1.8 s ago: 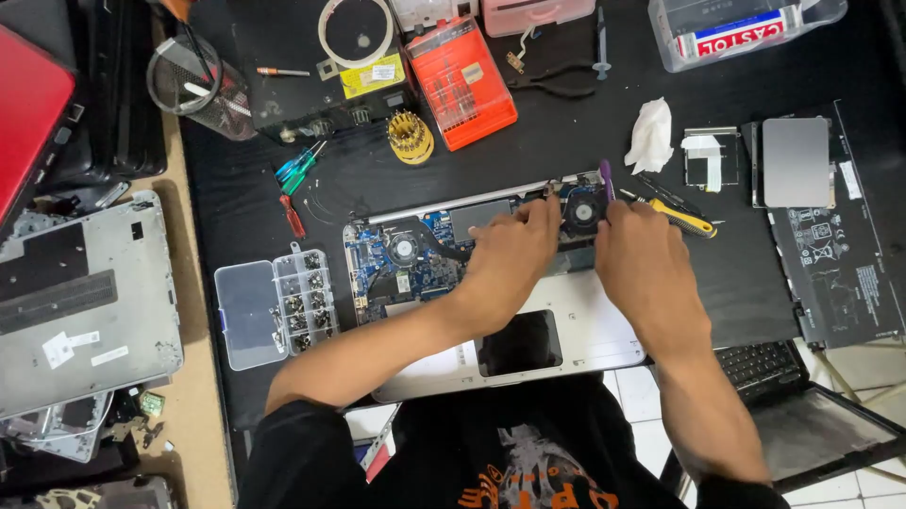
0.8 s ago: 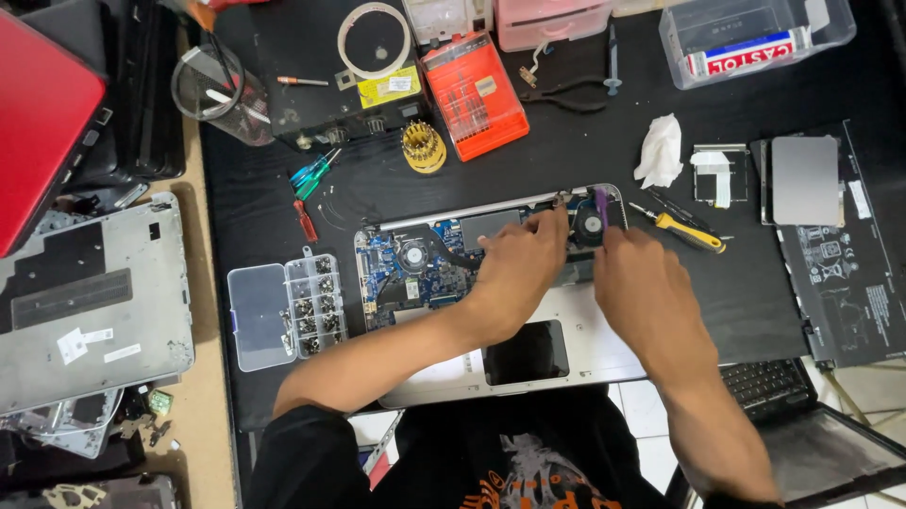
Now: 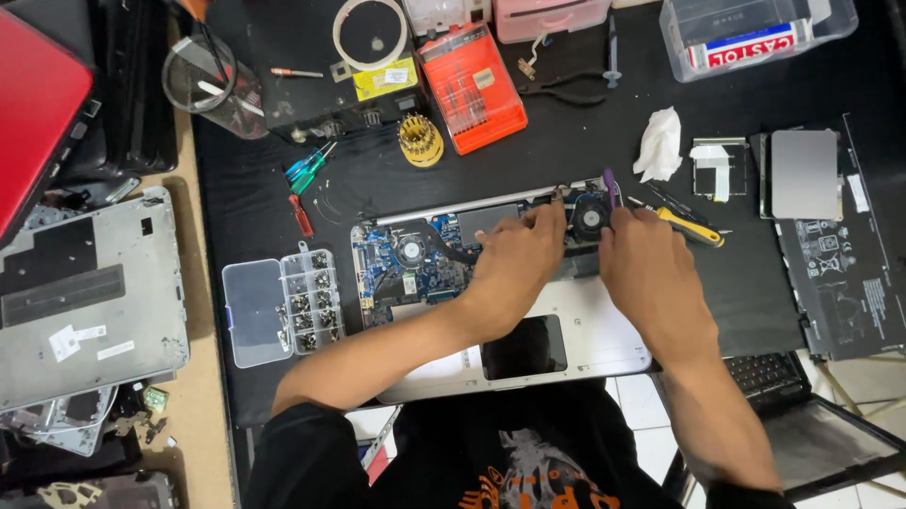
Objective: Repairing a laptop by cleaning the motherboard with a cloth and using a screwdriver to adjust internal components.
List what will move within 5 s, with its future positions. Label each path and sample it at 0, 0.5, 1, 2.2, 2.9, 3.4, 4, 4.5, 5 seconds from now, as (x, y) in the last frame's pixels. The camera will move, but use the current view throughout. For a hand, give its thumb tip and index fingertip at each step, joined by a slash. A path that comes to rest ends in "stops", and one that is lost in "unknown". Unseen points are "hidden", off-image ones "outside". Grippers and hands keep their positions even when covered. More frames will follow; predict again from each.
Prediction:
purple toothbrush: (613, 199) (598, 230) (563, 247) (528, 192) (531, 182) (532, 183) (533, 192) (528, 190) (539, 172)
left hand: (516, 239)/(539, 212) (506, 241)/(530, 220) (469, 238)/(463, 224) (510, 204)/(494, 202) (511, 198)/(497, 199) (509, 196)/(496, 197) (512, 202)/(505, 199) (508, 198)/(498, 195) (507, 190)/(506, 188)
right hand: (611, 233)/(615, 235) (598, 269)/(602, 272) (562, 284)/(575, 277) (525, 199)/(529, 192) (520, 193)/(528, 190) (524, 190)/(532, 189) (522, 198)/(521, 191) (520, 192)/(523, 188) (527, 183)/(534, 178)

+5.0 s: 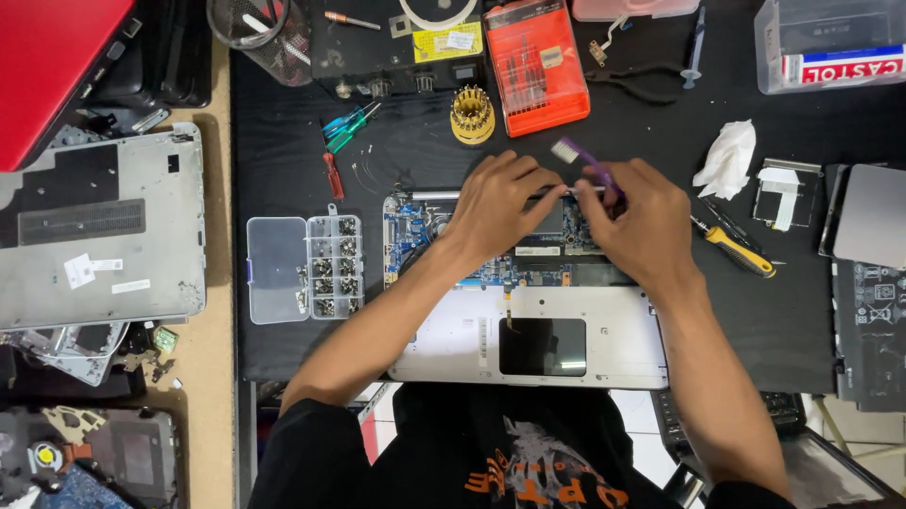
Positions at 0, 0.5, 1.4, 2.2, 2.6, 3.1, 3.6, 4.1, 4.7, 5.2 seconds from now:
purple toothbrush: (597, 171) (591, 174) (616, 177) (619, 197) (610, 196) (618, 192) (611, 206) (587, 189) (555, 193) (606, 196)
left hand: (560, 185)/(558, 183) (559, 186)/(557, 181) (533, 186)/(564, 196) (517, 189)/(569, 184) (520, 187)/(570, 184) (521, 196)/(571, 183) (520, 190)/(558, 169) (509, 203)/(521, 181) (518, 243)/(511, 188) (513, 239)/(517, 181)
right hand: (582, 181)/(590, 176) (580, 179)/(596, 177) (613, 178)/(610, 171) (604, 188)/(644, 197) (588, 186)/(636, 198) (604, 185)/(647, 193) (588, 211)/(626, 204) (571, 181)/(609, 190) (522, 184)/(564, 195) (595, 185)/(635, 208)

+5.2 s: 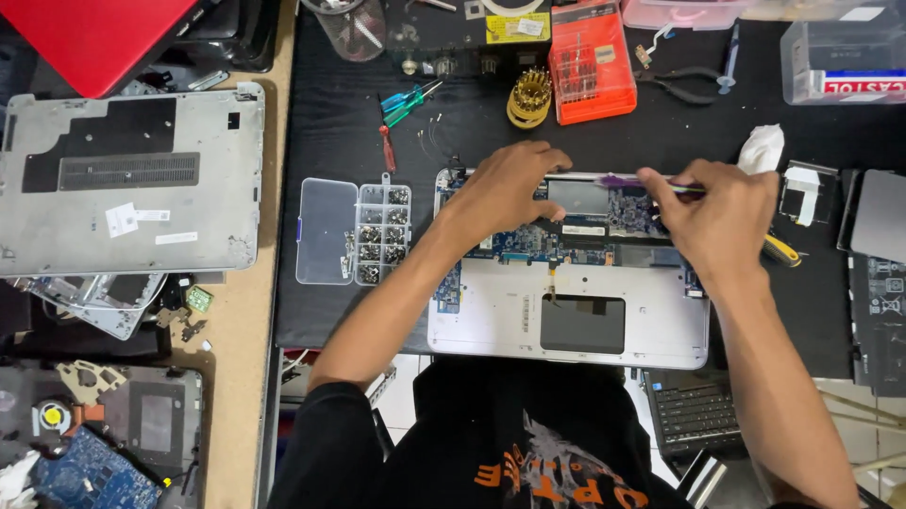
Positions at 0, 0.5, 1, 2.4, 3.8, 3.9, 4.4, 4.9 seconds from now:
purple toothbrush: (648, 184) (616, 177) (600, 163) (581, 148) (591, 145) stops
crumpled white cloth: (762, 150) (762, 150) (762, 150) (581, 220) (560, 216) (592, 217) (594, 225) (566, 218)
left hand: (560, 218)/(567, 164) (535, 214)/(564, 170) (564, 191)/(564, 168) (551, 174)/(558, 174) stops
right hand: (643, 171)/(678, 193) (605, 164)/(641, 169) (611, 148)/(619, 177) (571, 209)/(580, 203) (577, 230)/(552, 209) (604, 233)/(587, 209) (606, 232)/(603, 212) (572, 232)/(565, 215)

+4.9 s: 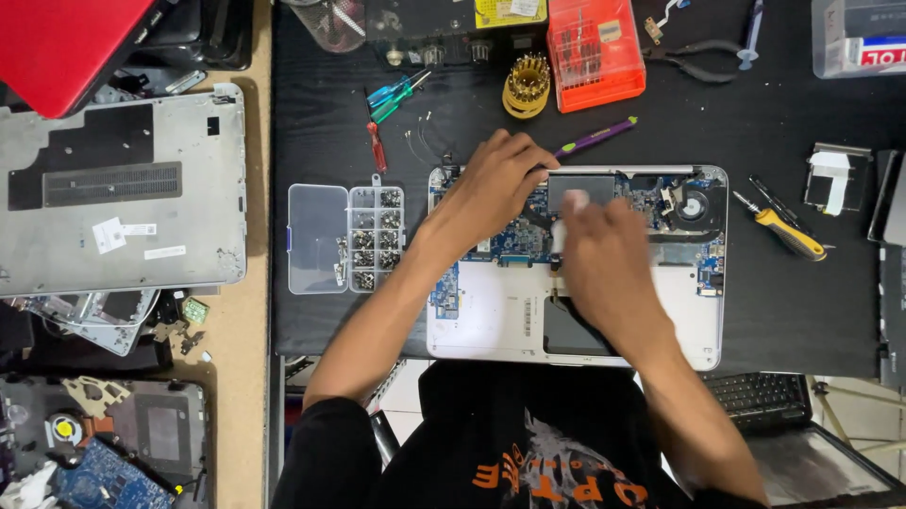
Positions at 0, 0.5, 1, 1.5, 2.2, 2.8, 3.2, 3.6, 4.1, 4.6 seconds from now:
crumpled white cloth: (568, 218) (565, 223) (549, 211) (543, 225) (568, 213) (594, 221) (591, 227) (596, 213) (599, 217) (605, 228)
right hand: (575, 232)/(568, 213) (571, 242)/(557, 215) (561, 229)/(556, 191) (554, 243)/(547, 208) (579, 236)/(570, 193) (609, 238)/(603, 203) (609, 244)/(608, 208) (618, 232)/(607, 197) (612, 236)/(602, 211) (618, 246)/(605, 220)

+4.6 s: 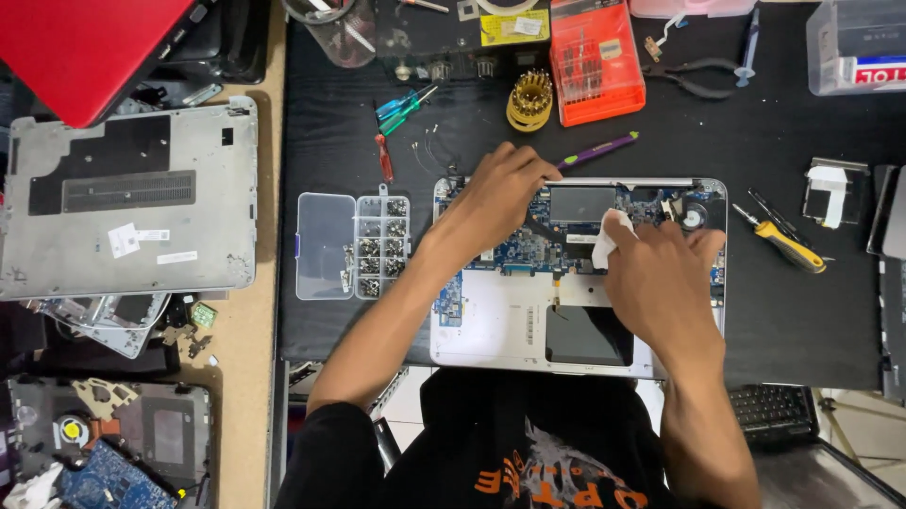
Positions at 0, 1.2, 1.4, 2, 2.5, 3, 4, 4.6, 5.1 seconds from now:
crumpled white cloth: (609, 238) (609, 237) (603, 222) (567, 226) (598, 230) (586, 228) (552, 235) (550, 220) (583, 218)
right hand: (621, 256)/(609, 231) (620, 250)/(603, 235) (620, 237)/(606, 211) (584, 253)/(561, 218) (612, 249)/(594, 218) (605, 247)/(595, 211) (566, 256)/(557, 219) (568, 238)/(558, 198) (600, 248)/(582, 201)

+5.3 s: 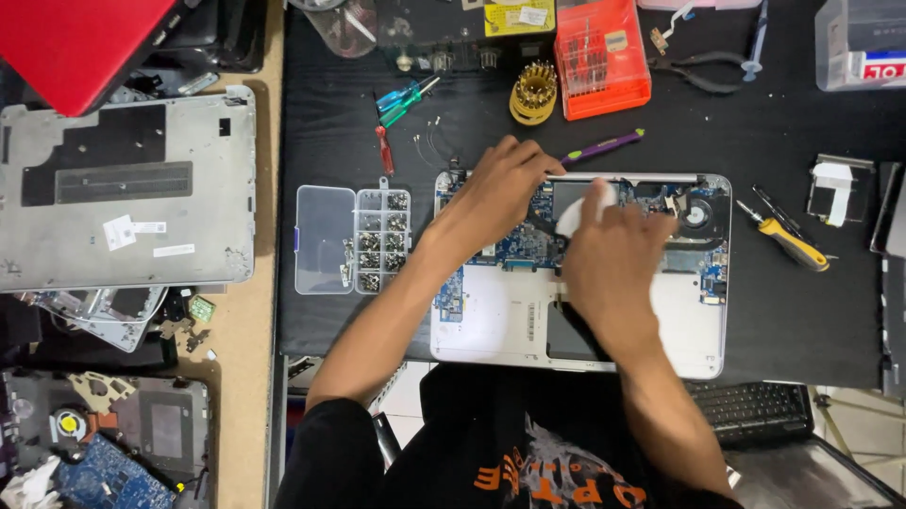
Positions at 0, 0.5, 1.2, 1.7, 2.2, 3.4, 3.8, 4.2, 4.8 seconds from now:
crumpled white cloth: (580, 212) (566, 213) (612, 232) (610, 233) (615, 229) (578, 226) (607, 227) (578, 209) (595, 226)
right hand: (597, 235)/(593, 189) (582, 248)/(561, 201) (637, 263)/(609, 218) (626, 261)/(602, 221) (631, 252)/(604, 222) (590, 259)/(566, 226) (623, 253)/(595, 221) (596, 243)/(567, 198) (607, 263)/(578, 226)

